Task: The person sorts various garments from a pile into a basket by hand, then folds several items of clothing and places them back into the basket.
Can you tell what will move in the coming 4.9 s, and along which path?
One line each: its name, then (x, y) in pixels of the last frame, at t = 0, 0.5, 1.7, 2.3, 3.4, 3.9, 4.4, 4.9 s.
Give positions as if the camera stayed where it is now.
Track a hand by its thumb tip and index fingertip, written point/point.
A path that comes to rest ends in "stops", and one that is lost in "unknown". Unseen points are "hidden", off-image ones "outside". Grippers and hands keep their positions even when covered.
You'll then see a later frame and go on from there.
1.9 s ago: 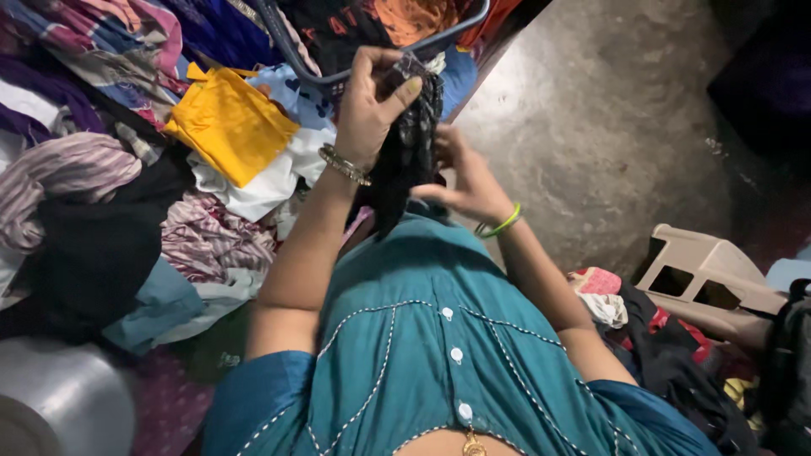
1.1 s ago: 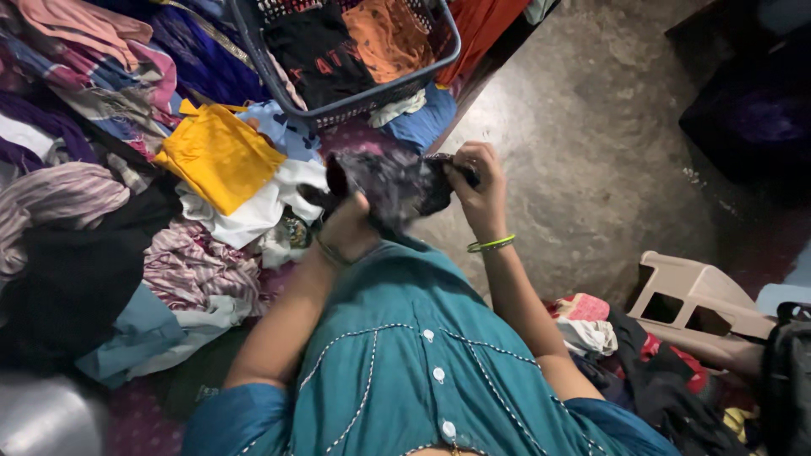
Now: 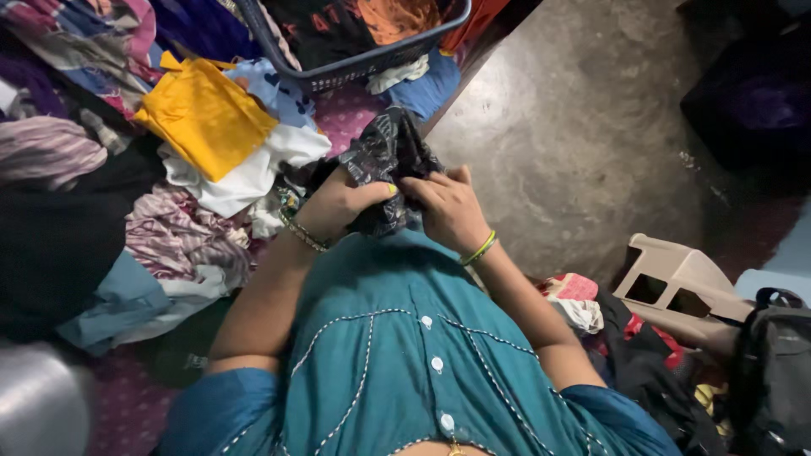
black patterned shorts: (384, 167) (403, 154) (321, 92) (374, 127) (379, 144) (414, 153) (390, 142) (417, 155)
left hand: (389, 190)/(397, 174) (409, 190)/(413, 158) (361, 124)/(349, 92) (377, 130)/(378, 113) (390, 134)/(382, 133) (428, 163)/(417, 162) (424, 149)/(398, 159) (435, 165)/(440, 152)
right hand: (424, 202)/(406, 185) (433, 188)/(434, 185) (442, 155)/(466, 135) (420, 158)/(423, 151) (419, 217)/(416, 214) (408, 207)/(404, 191) (420, 200)/(429, 184) (430, 185)/(454, 137)

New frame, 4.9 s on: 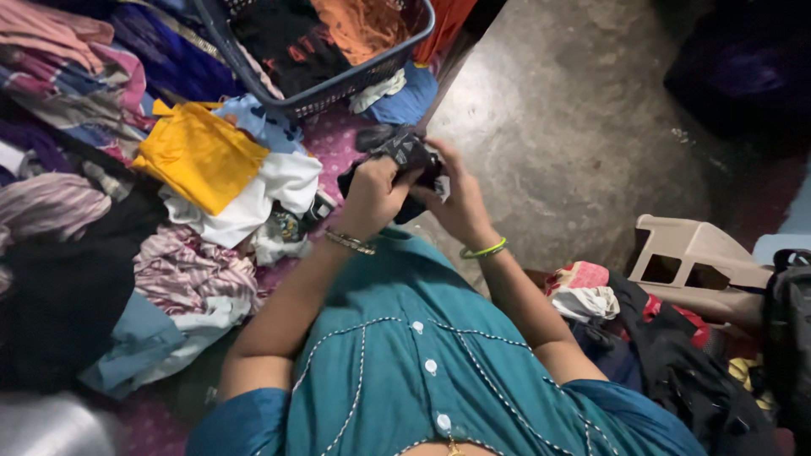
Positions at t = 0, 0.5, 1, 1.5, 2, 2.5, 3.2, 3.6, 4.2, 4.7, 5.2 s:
black patterned shorts: (399, 165) (455, 167) (416, 156) (387, 167) (383, 166) (391, 146) (386, 186) (404, 250) (390, 242) (402, 239) (389, 163)
left hand: (417, 172)/(420, 158) (420, 196)/(421, 174) (346, 139)/(345, 132) (313, 129)/(307, 122) (331, 121)/(314, 118) (410, 177)/(385, 120) (363, 182)/(360, 159) (383, 305)/(399, 276) (378, 284)/(367, 226) (371, 267)/(377, 242) (366, 210)/(360, 159)
right hand: (416, 192)/(432, 142) (504, 133)/(512, 133) (487, 177)/(468, 160) (463, 169)/(476, 163) (459, 149)/(475, 127) (399, 150)/(392, 133) (420, 199)/(418, 162) (418, 236)/(428, 188) (422, 282)/(411, 229) (459, 249)/(442, 230) (429, 116)/(406, 90)

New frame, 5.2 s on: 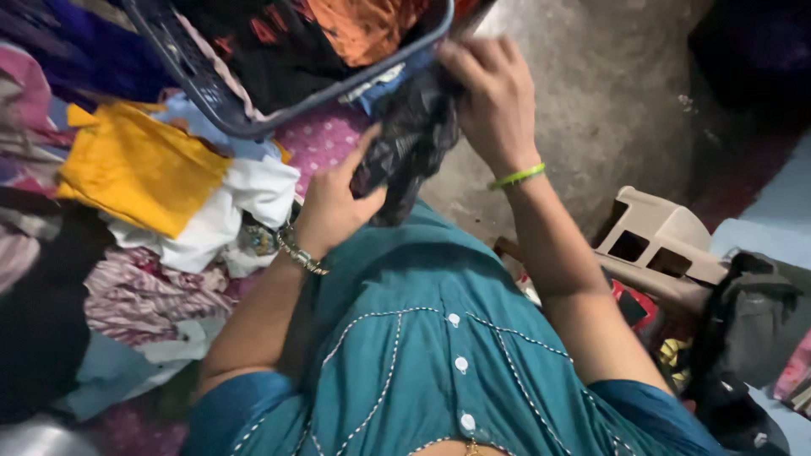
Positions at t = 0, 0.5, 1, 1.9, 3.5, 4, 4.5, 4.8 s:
black patterned shorts: (412, 137) (304, 24) (366, 13) (389, 29) hidden hidden hidden (381, 24)
dark blue plastic laundry basket: (291, 51) (291, 51) (281, 30) (296, 46) hidden (324, 36) (331, 36) (334, 61)
folded blue buttoned shirt: (378, 96) (378, 96) (378, 96) (378, 96) (378, 96) (418, 70) (429, 52) (453, 78)
small off-white cloth: hidden hidden hidden hidden (535, 81) (509, 23) outside outside
left hand: (381, 189)/(375, 129) (285, 13)/outside (356, 45)/(354, 35) (411, 68)/(414, 12) unknown
right hand: (462, 82)/(441, 49) (390, 42)/(392, 17) (432, 55)/(427, 24) (446, 120)/(454, 119) (538, 111)/(527, 113) (432, 98)/(421, 97) (463, 79)/(457, 74) (522, 94)/(517, 80)

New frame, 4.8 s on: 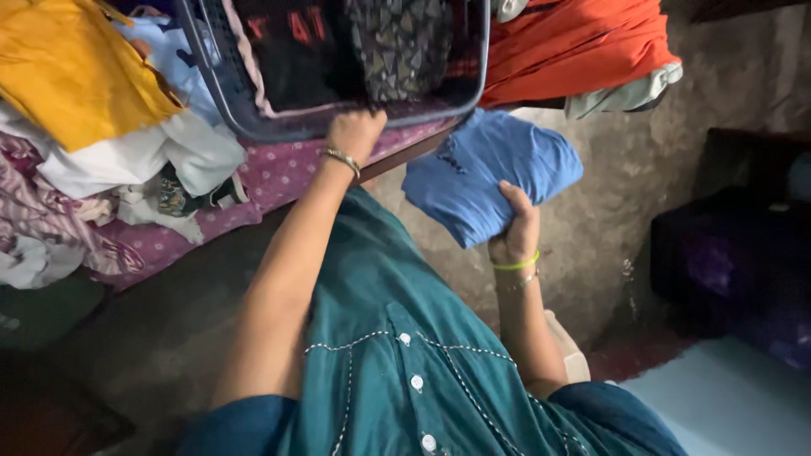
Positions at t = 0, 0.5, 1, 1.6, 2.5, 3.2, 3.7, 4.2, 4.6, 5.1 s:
dark blue plastic laundry basket: (336, 53) (334, 70) (335, 55) stops
folded blue buttoned shirt: (488, 171) (402, 212) (242, 104) (147, 83) (215, 27) (202, 32) (168, 44) (122, 74) stops
folded yellow garment: (73, 73) (73, 73) (73, 73) (73, 73) (73, 73) (73, 73) (73, 73) (34, 35) outside outside
white garment: (146, 158) (146, 158) (146, 158) (146, 158) (146, 158) (146, 158) (146, 158) (146, 158) (146, 158) (35, 91)
light blue garment with navy spots: (175, 61) (175, 61) (175, 61) (175, 61) (175, 61) (175, 61) (175, 61) (175, 61) (175, 61) outside
left hand: (375, 121)/(376, 120) (401, 131)/(412, 118) (286, 88)/(313, 74) (230, 82)/(272, 75) (307, 124)/(263, 98) (308, 103)/(290, 32) (235, 53)/(217, 30) (63, 64)/(28, 56) outside (164, 39)/outside
right hand: (504, 185)/(503, 168) (481, 157)/(452, 135) (354, 187)/(365, 202) (306, 105)/(312, 82) (336, 42)/(337, 12) (313, 88)/(310, 51) (309, 127)/(290, 102) (308, 135)/(293, 119) (300, 136)/(292, 115) (300, 145)/(293, 120)

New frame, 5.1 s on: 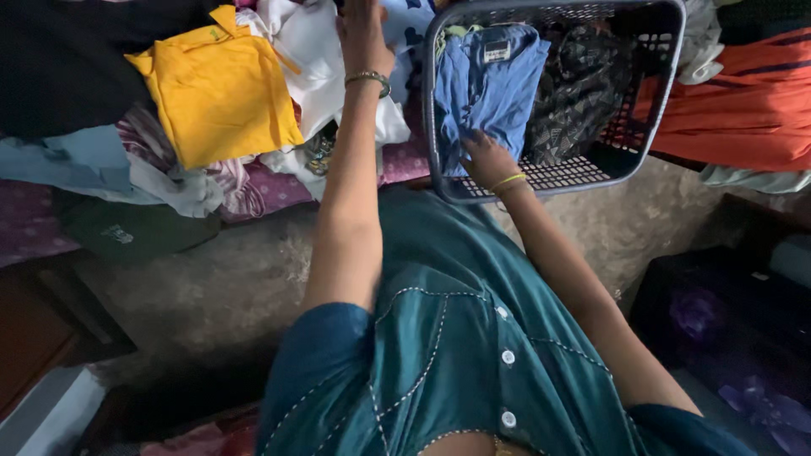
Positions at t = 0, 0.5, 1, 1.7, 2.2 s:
dark blue plastic laundry basket: (553, 95) (553, 95) (553, 95) (487, 102) (471, 118)
light blue garment with navy spots: (403, 38) (413, 105) (430, 104) (430, 104) hidden
left hand: (389, 39)/outside (373, 99)/(383, 76) (383, 97)/(379, 87) (388, 125)/(381, 120) (365, 149)/(353, 109)
right hand: (463, 163)/(463, 139) (467, 160)/(466, 139) (471, 167)/(466, 144) (487, 181)/(478, 176) (455, 193)/(455, 187)

